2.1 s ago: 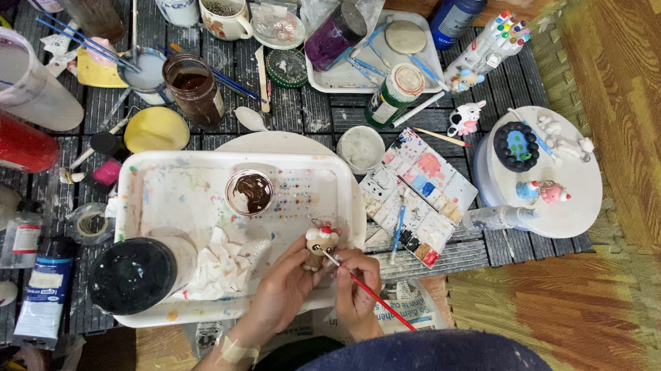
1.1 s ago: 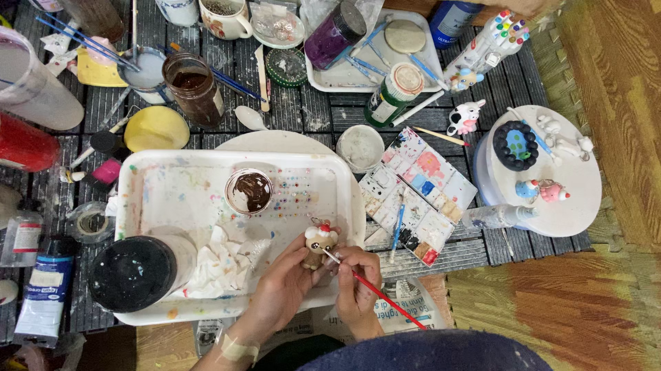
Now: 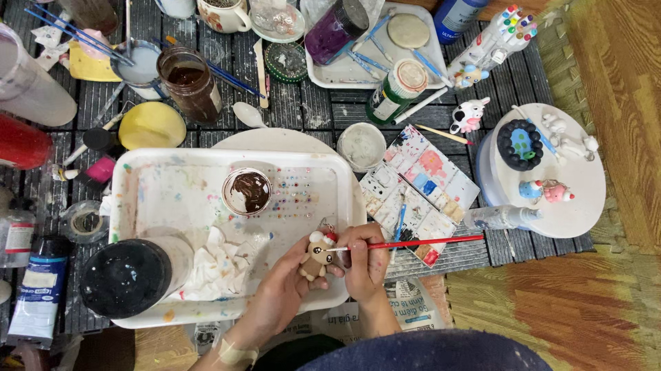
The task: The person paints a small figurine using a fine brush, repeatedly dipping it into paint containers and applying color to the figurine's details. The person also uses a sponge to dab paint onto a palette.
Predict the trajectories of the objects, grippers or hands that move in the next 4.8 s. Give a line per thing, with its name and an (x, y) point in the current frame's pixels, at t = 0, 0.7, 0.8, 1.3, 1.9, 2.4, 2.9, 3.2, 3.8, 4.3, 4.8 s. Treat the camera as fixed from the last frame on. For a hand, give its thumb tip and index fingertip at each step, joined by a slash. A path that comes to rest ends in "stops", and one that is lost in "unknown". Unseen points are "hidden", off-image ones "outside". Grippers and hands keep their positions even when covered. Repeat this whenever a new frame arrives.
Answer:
small brown figurine with red and white hat: (317, 255) (316, 253) (316, 254) (316, 253) (316, 252) (317, 253) (313, 249) (311, 249) (309, 247) (284, 240) (284, 237)
fine paintbrush with red handle: (406, 243) (404, 244) (404, 244) (403, 243) (402, 243) (406, 242) (421, 257) (411, 276) (393, 292) (396, 284) (385, 275)
left hand: (301, 250)/(330, 233) (301, 250)/(329, 232) (300, 249)/(330, 231) (300, 249)/(328, 230) (301, 249)/(328, 231) (302, 250)/(330, 229) (292, 242)/(319, 226) (290, 239)/(320, 229) (294, 241)/(317, 223) (268, 242)/(289, 217) (267, 239)/(281, 215)
right hand: (360, 241)/(352, 242) (355, 240)/(346, 242) (355, 239)/(346, 242) (354, 238)/(346, 241) (355, 238)/(346, 241) (364, 235)/(356, 238) (387, 246)/(378, 250) (385, 263)/(375, 263) (361, 268)/(357, 263) (365, 259)/(360, 257) (367, 256)/(360, 253)

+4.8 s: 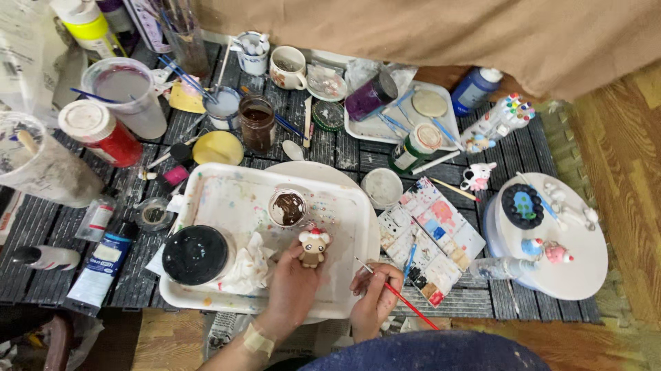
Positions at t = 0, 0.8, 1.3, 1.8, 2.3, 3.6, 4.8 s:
small brown figurine with red and white hat: (313, 247) (316, 248) (317, 248) (318, 249) (317, 249) (299, 239) (289, 240)
fine paintbrush with red handle: (398, 295) (400, 296) (402, 297) (404, 298) (404, 292) (223, 48) (235, 56)
left hand: (300, 246)/(313, 229) (299, 244)/(315, 233) (302, 244)/(319, 235) (303, 245)/(318, 231) (302, 242)/(321, 230) (278, 233)/(302, 218) (269, 232)/(293, 217)
right hand: (382, 275)/(376, 272) (379, 270)/(375, 269) (379, 271)/(373, 268) (380, 273)/(375, 271) (377, 264)/(377, 262) (221, 68)/(228, 59) (226, 66)/(232, 59)

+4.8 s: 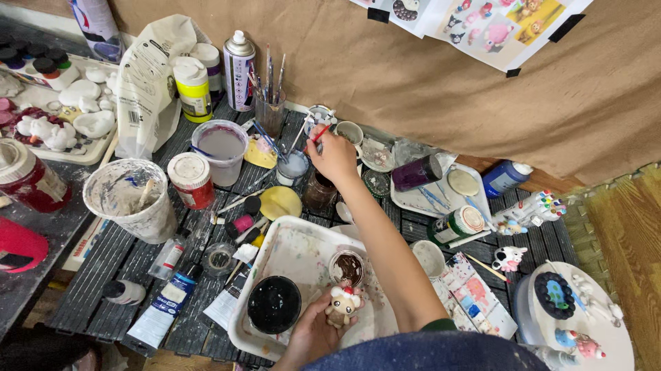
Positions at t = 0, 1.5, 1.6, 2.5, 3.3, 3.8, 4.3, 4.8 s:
small brown figurine with red and white hat: (342, 307) (332, 311) (329, 310) (334, 317) (322, 300) stops
fine paintbrush with red handle: (318, 136) (437, 235) (461, 272) (422, 354) (380, 326) (380, 324) (377, 327) (414, 339)
left hand: (325, 297)/(346, 284) (311, 307)/(337, 291) (312, 304)/(335, 290) (318, 311)/(339, 292) (314, 306)/(322, 278) stops
right hand: (309, 142)/(315, 138) (443, 239)/(434, 232) (457, 272)/(450, 263) (396, 338)/(400, 334) (365, 319)/(364, 320) (368, 318)/(368, 318) (363, 322)/(361, 318) (410, 332)/(402, 327)

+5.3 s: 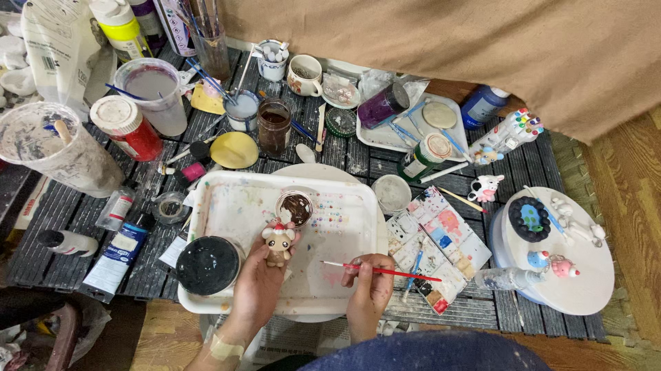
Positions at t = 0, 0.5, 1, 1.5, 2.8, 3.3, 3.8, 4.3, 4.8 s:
small brown figurine with red and white hat: (278, 244) (279, 245) (279, 246) (328, 272) (318, 263) stops
fine paintbrush with red handle: (380, 271) (381, 271) (380, 275) (543, 356) (328, 173) (325, 177) stops
left hand: (267, 247)/(280, 224) (267, 246)/(281, 226) (268, 248)/(282, 226) (315, 275)/(334, 254) (304, 259)/(327, 245) (304, 258)/(327, 244) stops
right hand: (367, 263)/(367, 265) (366, 263)/(367, 262) (365, 264)/(360, 260) (527, 329)/(522, 329) (306, 188)/(313, 191) (303, 189)/(311, 190) (304, 192)/(309, 192) (307, 188)/(313, 191) (307, 189)/(315, 192)

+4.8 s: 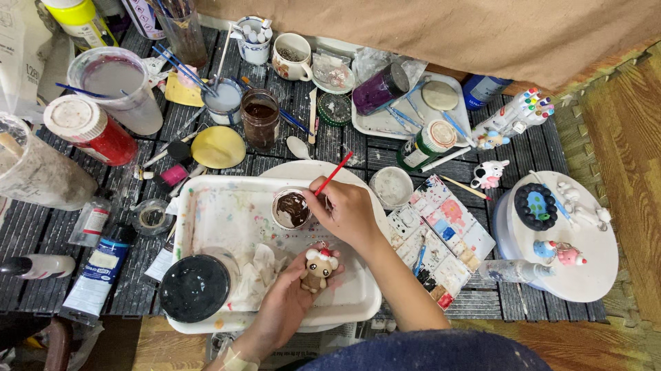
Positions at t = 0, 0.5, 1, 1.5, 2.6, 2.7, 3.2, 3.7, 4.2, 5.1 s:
fine paintbrush with red handle: (324, 182) (322, 183) (394, 215) (400, 228) (338, 127) (291, 107) (232, 72) (362, 185) (349, 198) (345, 200)
left hand: (302, 265)/(326, 247) (301, 265)/(324, 246) (302, 267)/(324, 248) (299, 268)/(323, 247) (291, 264)/(314, 242) stops
right hand: (304, 193)/(313, 196) (305, 191)/(314, 195) (373, 220)/(367, 225) (379, 230)/(373, 231) (323, 125)/(325, 122) (281, 112)/(286, 107) (224, 79)/(229, 75) (353, 182)/(351, 184) (340, 196)/(337, 196) (335, 198)/(332, 197)

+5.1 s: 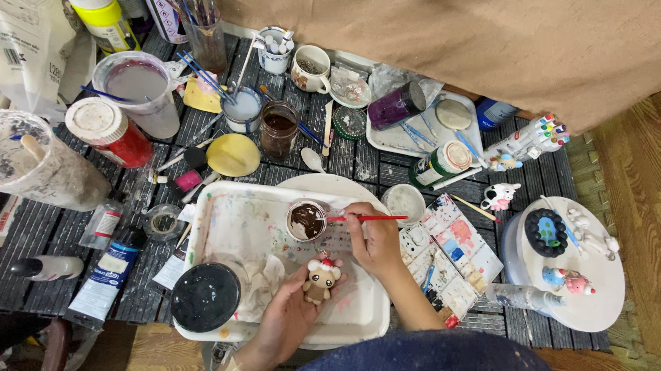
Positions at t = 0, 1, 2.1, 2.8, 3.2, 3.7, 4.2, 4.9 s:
fine paintbrush with red handle: (360, 217) (358, 220) (344, 224) (354, 217) (396, 224) (401, 292) (410, 287) (408, 289)
right hand: (350, 216)/(347, 214) (347, 220)/(347, 215) (330, 226)/(330, 222) (335, 217)/(342, 218) (381, 218)/(374, 218) (381, 276)/(374, 282) (367, 279)/(360, 283) (359, 282)/(356, 282)

